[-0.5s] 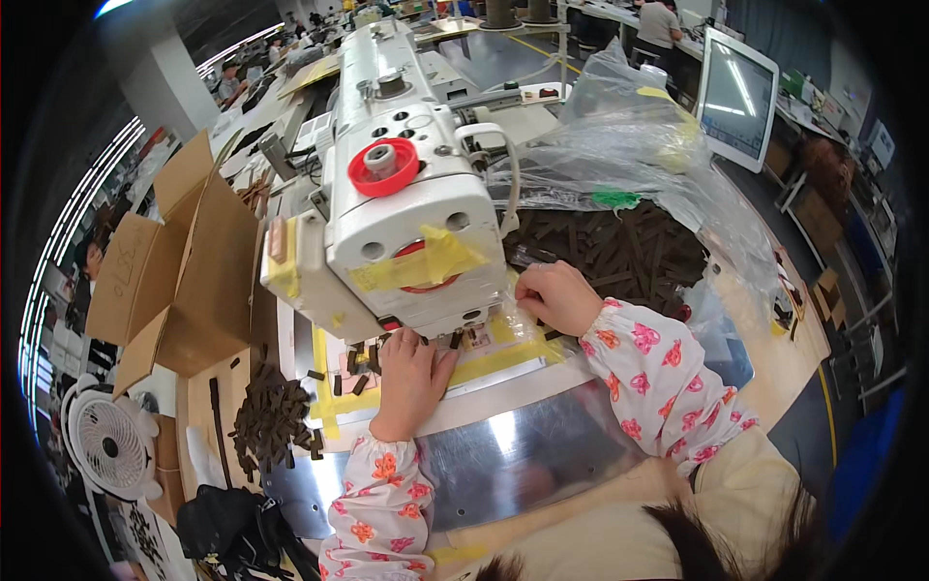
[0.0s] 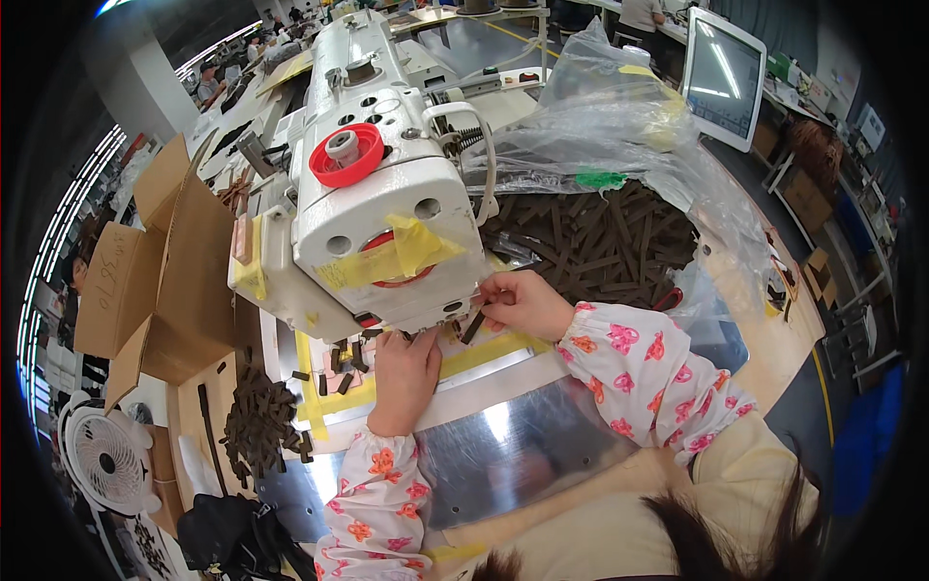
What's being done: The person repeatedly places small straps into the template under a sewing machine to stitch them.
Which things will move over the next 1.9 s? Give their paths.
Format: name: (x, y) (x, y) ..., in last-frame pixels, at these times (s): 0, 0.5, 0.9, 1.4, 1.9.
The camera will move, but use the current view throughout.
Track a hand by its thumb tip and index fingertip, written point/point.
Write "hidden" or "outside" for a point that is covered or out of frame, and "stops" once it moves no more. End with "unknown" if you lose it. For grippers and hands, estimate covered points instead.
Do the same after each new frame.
left hand: (434, 344)/(433, 331) (440, 345)/(435, 341) (434, 343)/(436, 331) (433, 350)/(452, 330) (435, 350)/(452, 331)
right hand: (481, 310)/(476, 301) (495, 319)/(496, 313) (499, 314)/(493, 310) (479, 322)/(473, 316) (485, 330)/(472, 326)

